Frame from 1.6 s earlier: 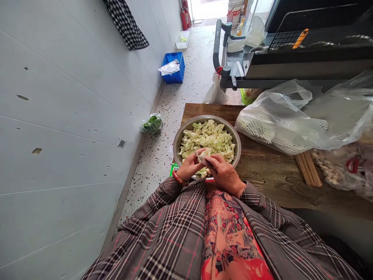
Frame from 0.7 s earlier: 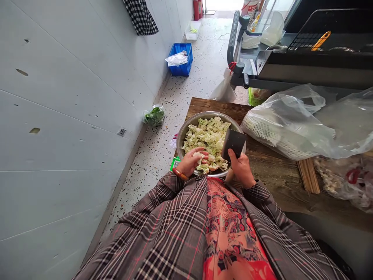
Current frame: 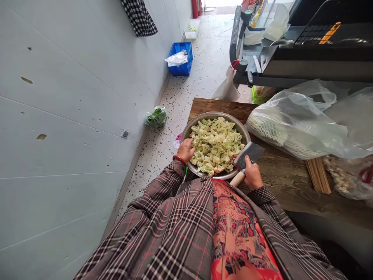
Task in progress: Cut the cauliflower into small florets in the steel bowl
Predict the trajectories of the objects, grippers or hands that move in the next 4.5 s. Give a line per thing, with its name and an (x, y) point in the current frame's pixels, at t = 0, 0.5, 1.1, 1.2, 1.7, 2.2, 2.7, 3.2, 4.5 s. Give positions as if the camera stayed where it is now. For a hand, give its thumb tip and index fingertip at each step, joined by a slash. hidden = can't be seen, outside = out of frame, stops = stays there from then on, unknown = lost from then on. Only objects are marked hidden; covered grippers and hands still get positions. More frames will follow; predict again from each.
cleaver with wooden handle: (247, 156) (247, 155) (245, 154) (245, 154) (246, 154) (245, 153) (246, 154) (245, 155) (242, 148)
large cauliflower piece: hidden hidden hidden hidden hidden hidden (199, 143) (210, 147) (226, 146)
left hand: (195, 148)/(195, 140) (198, 132)/(198, 134) (202, 144)/(196, 140) (202, 144)/(196, 138) (199, 143)/(198, 142) (199, 143)/(199, 142) (196, 143)/(195, 140) (203, 149)/(205, 148) (223, 150)/(223, 143)
right hand: (245, 155)/(239, 156) (242, 156)/(238, 160) (239, 156)/(238, 162) (239, 156)/(237, 161) (240, 155)/(237, 159) (240, 155)/(237, 159) (240, 155)/(238, 160) (240, 156)/(238, 162) (227, 155)/(229, 138)

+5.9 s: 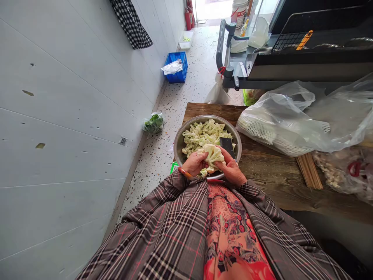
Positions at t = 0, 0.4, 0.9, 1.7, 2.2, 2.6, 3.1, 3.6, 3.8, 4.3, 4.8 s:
right hand: (215, 162)/(215, 146) (213, 159)/(213, 148) (217, 156)/(216, 148) (213, 157)/(210, 152) (220, 154)/(218, 152) (219, 154)/(213, 153) (216, 156)/(209, 157) (219, 152)/(215, 151) (217, 154)/(216, 150) (218, 155)/(218, 143) (216, 155)/(215, 144)

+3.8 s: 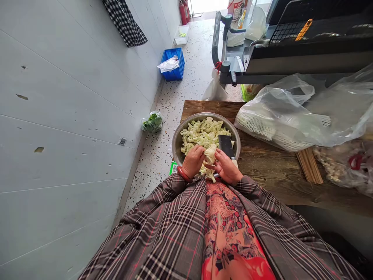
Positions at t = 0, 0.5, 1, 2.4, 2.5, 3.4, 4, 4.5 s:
cleaver with wooden handle: (226, 146) (226, 146) (226, 146) (226, 146) (226, 146) (228, 145) (226, 143) (209, 163)
large cauliflower piece: (210, 155) (211, 147) (207, 149) (194, 153) (192, 153) (196, 154) (199, 153) (200, 151)
left hand: (205, 153)/(206, 155) (197, 146)/(193, 139) (206, 150)/(206, 151) (189, 147)/(194, 148) (187, 148)/(193, 148) (191, 148)/(197, 148) (198, 153)/(201, 147) (203, 159)/(203, 147)
right hand: (215, 153)/(213, 149) (216, 154)/(216, 141) (213, 154)/(212, 143) (207, 170)/(206, 173) (208, 163)/(204, 161) (229, 160)/(232, 150) (220, 155)/(219, 157) (214, 167)/(206, 155)

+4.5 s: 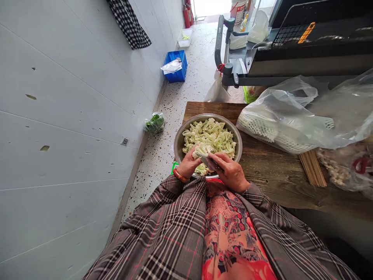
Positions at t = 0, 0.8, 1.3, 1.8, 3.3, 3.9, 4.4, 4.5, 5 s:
cleaver with wooden handle: (211, 163) (212, 163) (214, 163) (216, 154) (211, 156) (210, 165) (211, 154) (212, 153) (221, 144)
right hand: (216, 167)/(209, 155) (213, 168)/(208, 159) (213, 166)/(209, 159) (214, 161)/(212, 163) (211, 164)/(207, 161) (209, 169)/(203, 155) (211, 163)/(207, 159) (212, 161)/(210, 161) (219, 152)/(219, 158)

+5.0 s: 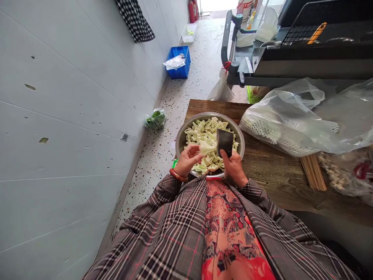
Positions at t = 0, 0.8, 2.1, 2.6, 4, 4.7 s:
cleaver with wooden handle: (225, 144) (221, 149) (217, 153) (214, 158) (210, 162) (225, 148)
cauliflower floret: hidden (197, 147) (200, 151) (198, 153) (200, 160) (196, 158)
left hand: (204, 156)/(203, 148) (202, 153)/(200, 143) (204, 154)/(206, 147) (204, 156)/(205, 153) (209, 164)/(210, 157) (201, 159)/(202, 151)
right hand: (222, 151)/(222, 157) (218, 156)/(216, 159) (217, 162)/(214, 162) (215, 166)/(209, 159) (212, 169)/(206, 160) (222, 155)/(221, 159)

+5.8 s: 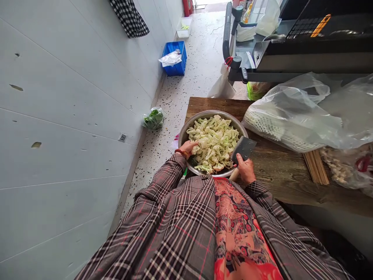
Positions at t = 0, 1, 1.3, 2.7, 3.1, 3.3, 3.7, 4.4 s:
cleaver with wooden handle: (244, 150) (245, 149) (246, 150) (269, 146) (265, 140) (265, 138) (258, 141) (258, 141)
left hand: (203, 142)/(201, 140) (201, 140)/(205, 144) (204, 140)/(205, 136) (174, 137)/(179, 142) (177, 137)/(182, 142) (182, 141)/(184, 143) (183, 137)/(181, 144) (182, 138)/(180, 139)
right hand: (236, 154)/(235, 158) (238, 152)/(235, 156) (240, 152)/(236, 156) (261, 144)/(258, 152) (259, 143)/(256, 150) (260, 143)/(258, 151) (255, 142)/(253, 148) (252, 141)/(248, 147)

